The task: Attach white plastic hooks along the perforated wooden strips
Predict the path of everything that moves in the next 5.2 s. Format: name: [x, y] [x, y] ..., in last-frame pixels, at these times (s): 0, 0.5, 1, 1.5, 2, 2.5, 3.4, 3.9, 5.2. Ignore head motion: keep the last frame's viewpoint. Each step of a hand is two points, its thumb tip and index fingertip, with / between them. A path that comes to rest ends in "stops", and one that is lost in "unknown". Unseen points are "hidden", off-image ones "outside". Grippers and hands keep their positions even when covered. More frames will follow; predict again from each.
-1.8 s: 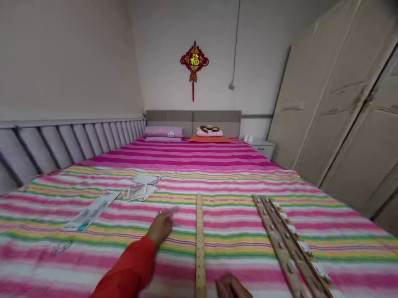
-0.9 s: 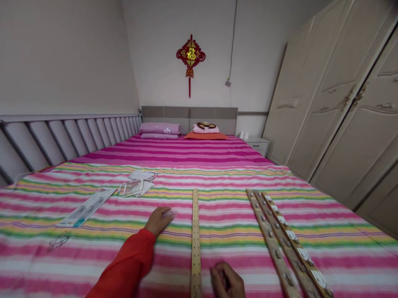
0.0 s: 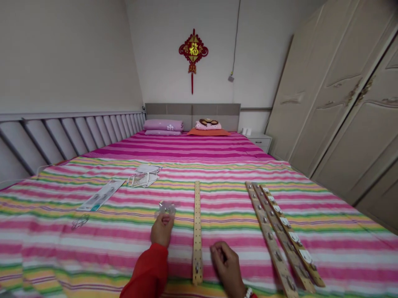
clear adhesive hook: [165, 217] [184, 235] [201, 253] [200, 263] [201, 266] [202, 244] [197, 242] stops
left hand: [173, 216]/[169, 218] [175, 241]/[179, 239] [189, 255]/[194, 257] [186, 259]/[191, 266] [192, 263]/[197, 271] [193, 239]/[193, 234] [195, 240]/[195, 236] [195, 241]/[196, 237] [196, 247]/[199, 236]
right hand: [211, 247]/[213, 255] [214, 245]/[215, 253] [211, 247]/[206, 238] [208, 264]/[208, 262] [208, 257]/[208, 269] [207, 244]/[209, 243] [202, 242]/[203, 243] [201, 242]/[204, 243] [200, 246]/[195, 236]

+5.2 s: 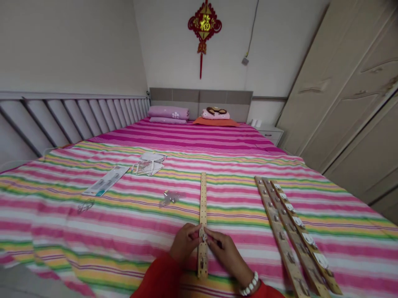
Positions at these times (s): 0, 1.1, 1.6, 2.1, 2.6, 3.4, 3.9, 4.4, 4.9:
clear adhesive hook: hidden [159, 202] [191, 214] [205, 215] [204, 217] stops
left hand: [201, 239]/[204, 228] [157, 204]/[157, 203] [190, 213]/[188, 211] [205, 213]/[202, 212] [205, 214]/[202, 213] [204, 216]/[199, 213] [204, 220]/[204, 213] [205, 220]/[206, 211] [202, 226]/[205, 211]
right hand: [205, 239]/[201, 228] [209, 238]/[207, 229] [215, 225]/[213, 227] [210, 216]/[211, 221] [207, 217]/[210, 222] [208, 217]/[211, 220] [205, 219]/[202, 211] [205, 218]/[201, 210] [206, 227]/[204, 210]

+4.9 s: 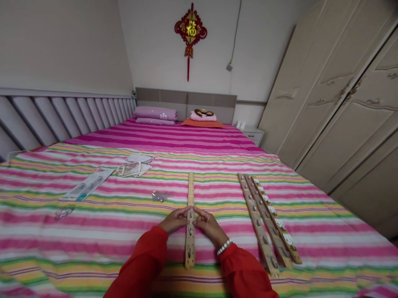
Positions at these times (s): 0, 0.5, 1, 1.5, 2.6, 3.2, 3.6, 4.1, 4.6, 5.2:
clear adhesive hook: hidden hidden hidden hidden [189, 203] [193, 209] [195, 207] [194, 206] [192, 194] [191, 199]
left hand: [190, 222]/[192, 208] [191, 222]/[193, 209] [190, 221]/[193, 208] [175, 207]/[174, 201] [191, 205]/[187, 203] [194, 211]/[191, 209] [190, 209]/[187, 208] [193, 207]/[189, 207] [192, 193]/[189, 193] [190, 198]/[188, 199]
right hand: [194, 222]/[191, 207] [192, 222]/[190, 208] [194, 222]/[190, 208] [198, 218]/[195, 207] [198, 213]/[197, 208] [198, 210]/[197, 212] [201, 207]/[200, 211] [198, 209]/[198, 211] [197, 194]/[197, 195] [194, 200]/[196, 201]

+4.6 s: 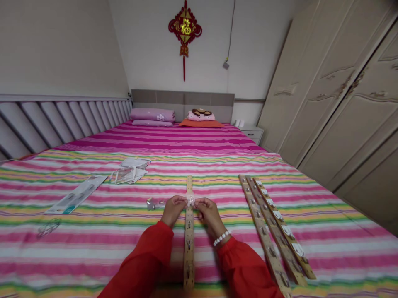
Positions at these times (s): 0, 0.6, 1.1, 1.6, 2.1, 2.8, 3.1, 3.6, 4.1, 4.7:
left hand: [190, 201]/[186, 201] [188, 205]/[186, 206] [188, 208]/[186, 207] [188, 210]/[189, 204] [190, 211]/[191, 202] [189, 212]/[192, 201] [188, 211]/[190, 200] [188, 216]/[189, 200] stops
right hand: [195, 201]/[196, 202] [193, 207]/[195, 209] [193, 208]/[195, 210] [192, 208]/[192, 204] [191, 208]/[186, 201] [190, 210]/[189, 203] [198, 209]/[198, 210] [194, 218]/[199, 226] [194, 218]/[196, 224] [193, 216]/[196, 221]

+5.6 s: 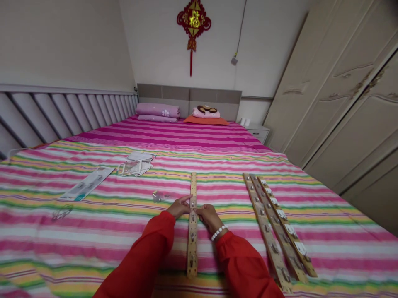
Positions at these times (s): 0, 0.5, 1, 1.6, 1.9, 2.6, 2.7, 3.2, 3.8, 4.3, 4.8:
clear adhesive hook: hidden hidden hidden hidden hidden [153, 194] [153, 194] [168, 201] [185, 206] [191, 201] [194, 184]
left hand: [193, 212]/[193, 195] [192, 211]/[193, 195] [193, 212]/[193, 195] [193, 209]/[192, 194] [175, 200]/[174, 194] [151, 195]/[152, 194] [150, 195]/[150, 193] [169, 198]/[173, 193] [189, 204]/[188, 201] [190, 203]/[189, 200] [194, 184]/[191, 184]
right hand: [194, 208]/[200, 215] [195, 219]/[199, 213] [190, 220]/[199, 214] [199, 216]/[200, 216] [200, 215]/[202, 215] [201, 215]/[201, 212] [201, 215]/[201, 212] [200, 210]/[202, 211] [192, 212]/[188, 206] [196, 198]/[197, 200] [198, 185]/[197, 183]

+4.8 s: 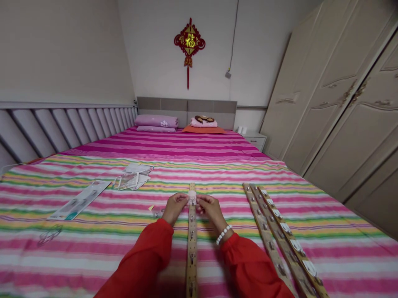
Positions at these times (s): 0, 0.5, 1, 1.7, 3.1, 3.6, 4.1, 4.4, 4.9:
clear adhesive hook: hidden hidden hidden hidden hidden hidden [175, 210] [182, 209] [192, 217]
left hand: [192, 198]/[189, 198] [192, 201]/[190, 202] [191, 202]/[190, 204] [191, 205]/[191, 202] [188, 204]/[187, 200] [162, 210]/[161, 207] [172, 208]/[171, 209] [180, 209]/[179, 211] [193, 214]/[189, 215]
right hand: [196, 199]/[196, 197] [195, 203]/[194, 200] [194, 205]/[195, 202] [194, 205]/[193, 199] [199, 209]/[198, 201] [201, 215]/[201, 210] [203, 214]/[203, 210] [204, 213]/[203, 212] [191, 216]/[193, 215]

